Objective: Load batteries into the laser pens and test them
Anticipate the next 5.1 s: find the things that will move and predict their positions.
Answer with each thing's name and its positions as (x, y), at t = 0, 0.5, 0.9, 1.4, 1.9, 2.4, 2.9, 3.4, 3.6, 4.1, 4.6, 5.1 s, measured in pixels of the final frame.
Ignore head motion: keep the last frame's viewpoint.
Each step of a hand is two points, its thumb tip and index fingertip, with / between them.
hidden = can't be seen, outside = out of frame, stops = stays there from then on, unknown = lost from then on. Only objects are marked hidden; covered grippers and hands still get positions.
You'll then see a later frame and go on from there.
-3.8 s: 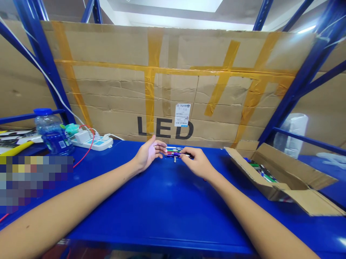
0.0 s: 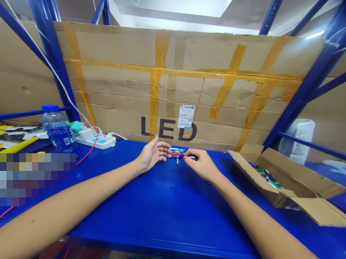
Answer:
purple laser pen: (188, 158) (188, 157) (190, 155) (176, 157) (176, 142) (175, 145) stops
red laser pen: hidden hidden hidden hidden (143, 167) (143, 167) (143, 167) (143, 167) (143, 167) (158, 172) (175, 178) (203, 160)
left hand: (158, 134)/(171, 146) (158, 134)/(171, 147) (161, 134)/(170, 147) (175, 157)/(176, 157) (171, 142)/(174, 142) (168, 145)/(174, 146) (170, 145)/(174, 147) (167, 144)/(170, 144) (155, 146)/(156, 147) (141, 161)/(149, 164) (162, 167)/(166, 170) (173, 165)/(180, 163)
right hand: (185, 157)/(186, 162) (185, 157)/(186, 162) (185, 153)/(187, 159) (180, 162)/(175, 159) (185, 143)/(179, 142) (185, 146)/(179, 146) (183, 147)/(176, 146) (184, 146)/(177, 145) (183, 149)/(176, 149) (132, 177)/(137, 169) (175, 184)/(172, 179) (202, 162)/(200, 161)

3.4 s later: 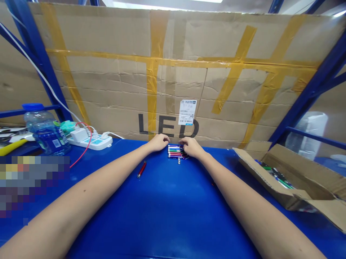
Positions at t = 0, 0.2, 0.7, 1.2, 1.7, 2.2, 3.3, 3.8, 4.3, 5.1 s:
red laser pen: (142, 169) (142, 169) (158, 174) (176, 180) (206, 159) (199, 165) (191, 168) (189, 170) (190, 167) (193, 161)
silver button battery: (179, 161) (179, 161) (179, 161) (179, 161) (179, 161) (179, 161) (179, 161) hidden hidden (174, 173)
left hand: (167, 143)/(170, 143) (153, 146)/(155, 147) (139, 164)/(148, 167) (162, 169)/(166, 172) (174, 167)/(182, 164) (176, 170)/(183, 165) (172, 163)/(170, 164) (188, 172)/(193, 171) (186, 176)/(191, 173) (172, 171)/(174, 173)
right hand: (185, 145)/(178, 143) (184, 148)/(177, 148) (129, 183)/(134, 172) (177, 189)/(174, 183) (206, 163)/(203, 161) (200, 168)/(198, 167) (194, 173)/(192, 174) (188, 176)/(188, 176) (190, 175)/(189, 173) (194, 167)/(194, 164)

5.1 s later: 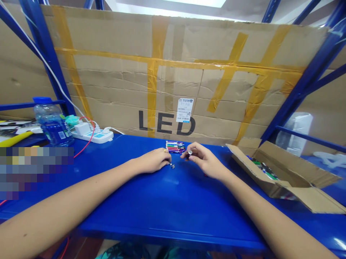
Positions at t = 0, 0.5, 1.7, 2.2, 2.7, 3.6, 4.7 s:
red laser pen: (189, 154) (183, 160) (188, 155) (185, 158) (184, 155) (177, 150) (181, 161)
left hand: (168, 162)/(171, 164) (179, 161)/(181, 160) (167, 164)/(168, 164) (182, 161)/(185, 160) (183, 159)/(185, 152) (178, 154)/(177, 153) (181, 160)/(180, 165)
right hand: (188, 156)/(188, 153) (185, 163)/(183, 160) (188, 158)/(186, 149) (185, 162)/(182, 159) (181, 162)/(184, 158) (188, 152)/(188, 154) (186, 162)/(190, 169)

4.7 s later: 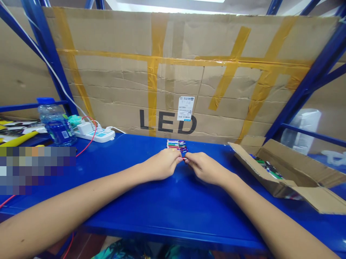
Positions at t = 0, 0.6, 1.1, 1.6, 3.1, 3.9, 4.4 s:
red laser pen: (181, 159) (182, 159) (183, 157) (179, 155) stops
red carabiner clip: hidden hidden hidden (211, 173) (188, 157) (186, 154) (187, 153)
right hand: (186, 160)/(190, 167) (183, 159)/(191, 168) (185, 158)/(193, 166) (212, 172)/(212, 169) (186, 155)/(192, 158) (184, 152)/(188, 157) (188, 152)/(189, 158)

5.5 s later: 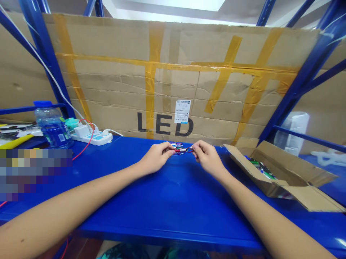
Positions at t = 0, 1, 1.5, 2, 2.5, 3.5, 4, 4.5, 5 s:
red laser pen: (179, 150) (182, 158) (187, 153) (190, 151) (191, 151) (193, 148) (194, 149) (194, 149) (196, 149)
red carabiner clip: (191, 149) hidden hidden hidden hidden hidden hidden hidden (207, 149)
left hand: (175, 151)/(175, 153) (174, 143)/(178, 146) (156, 134)/(167, 143) (156, 135)/(168, 144) (152, 134)/(166, 137) (151, 133)/(169, 142) stops
right hand: (193, 145)/(193, 152) (184, 157)/(185, 162) (190, 152)/(191, 157) (194, 150)/(195, 155) (195, 150)/(195, 154) (197, 148)/(198, 153) (197, 149)/(197, 154) (197, 149)/(196, 153) (198, 149)/(200, 153)

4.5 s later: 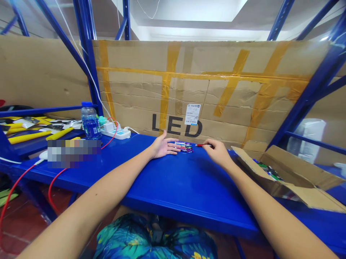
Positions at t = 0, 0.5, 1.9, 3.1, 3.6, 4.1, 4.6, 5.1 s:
red laser pen: (201, 145) (204, 145) (204, 144) (186, 146) (186, 141) (181, 138) (182, 141) (182, 141)
red carabiner clip: hidden (213, 145) (214, 144) (195, 145) (195, 141) (187, 139) hidden hidden
left hand: (166, 130)/(180, 140) (166, 130)/(179, 141) (165, 129)/(179, 140) (183, 149)/(183, 149) (180, 141)/(182, 142) (178, 138)/(180, 137) (178, 140)/(180, 141) (180, 132)/(182, 140)
right hand: (204, 145)/(203, 149) (205, 145)/(207, 148) (206, 144)/(207, 148) (191, 145)/(189, 147) (195, 141)/(192, 142) (190, 139)/(189, 140) (190, 142)/(187, 143) (186, 139)/(182, 141)

